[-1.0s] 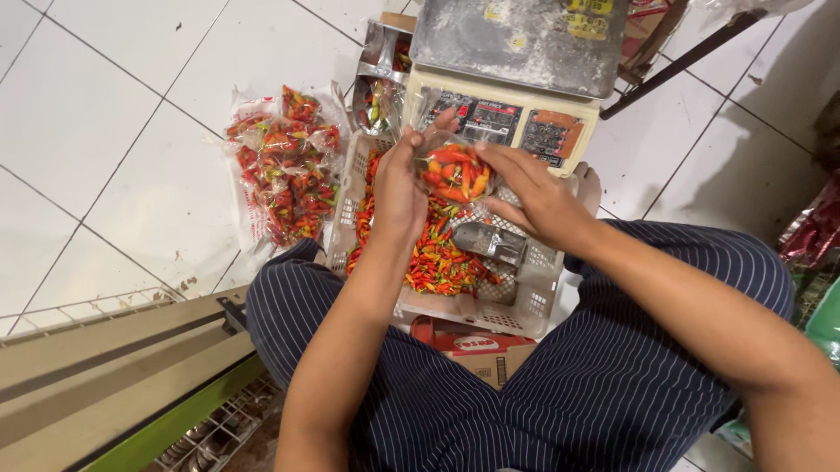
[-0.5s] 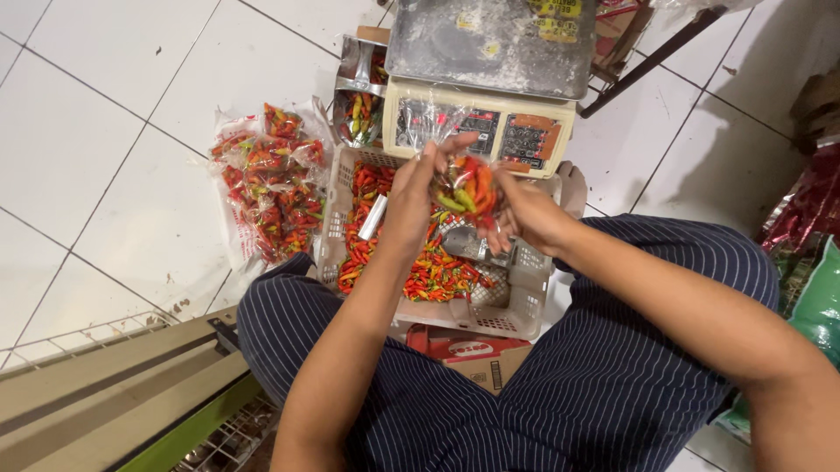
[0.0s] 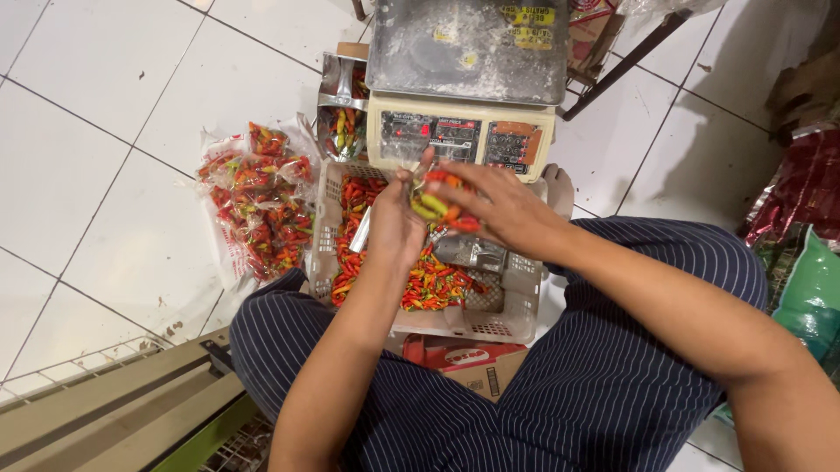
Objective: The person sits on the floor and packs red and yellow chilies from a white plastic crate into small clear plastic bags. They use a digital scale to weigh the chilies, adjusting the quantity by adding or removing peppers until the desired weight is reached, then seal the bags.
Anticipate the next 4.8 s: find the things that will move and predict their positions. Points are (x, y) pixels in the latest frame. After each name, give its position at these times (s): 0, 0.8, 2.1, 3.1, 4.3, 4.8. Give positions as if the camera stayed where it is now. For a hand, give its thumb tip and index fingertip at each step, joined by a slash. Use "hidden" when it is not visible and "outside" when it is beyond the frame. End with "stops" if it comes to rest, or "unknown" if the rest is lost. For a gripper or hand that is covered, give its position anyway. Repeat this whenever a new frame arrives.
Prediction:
small clear plastic bag of chilies: (442, 199) (469, 209) (405, 243) (420, 193) (434, 248) (420, 248)
left hand: (398, 173)/(409, 175) (458, 190)/(465, 205) (386, 238)/(387, 229) (396, 200)/(397, 196) (427, 229)/(418, 219) (414, 220)/(411, 209)
right hand: (451, 234)/(430, 183) (463, 194)/(445, 164) (454, 225)/(439, 216) (422, 229)/(407, 209) (438, 187)/(448, 213) (431, 206)/(424, 201)

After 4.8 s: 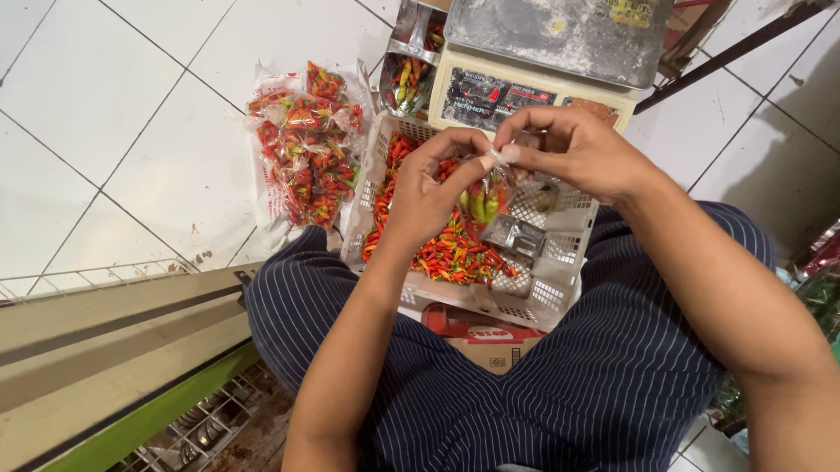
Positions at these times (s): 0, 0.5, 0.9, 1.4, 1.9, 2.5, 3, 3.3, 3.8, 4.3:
small clear plastic bag of chilies: (486, 197) (477, 190) (471, 190) (475, 203) (496, 192) (507, 207) (517, 214) (496, 163) (501, 148) (481, 153)
left hand: (487, 164)/(486, 153) (480, 153)/(475, 140) (467, 155)/(463, 139) (478, 168)/(476, 155) (498, 168)/(490, 151) (512, 166)/(513, 159) (521, 177)/(519, 168) (493, 137)/(489, 127) (484, 130)/(486, 123) (466, 125)/(465, 116)
right hand: (506, 155)/(497, 149) (492, 155)/(494, 151) (501, 151)/(489, 138) (495, 165)/(493, 150) (507, 138)/(500, 130) (515, 122)/(517, 125) (524, 108)/(526, 111) (528, 98)/(513, 88) (513, 117)/(513, 111) (509, 121)/(506, 93)

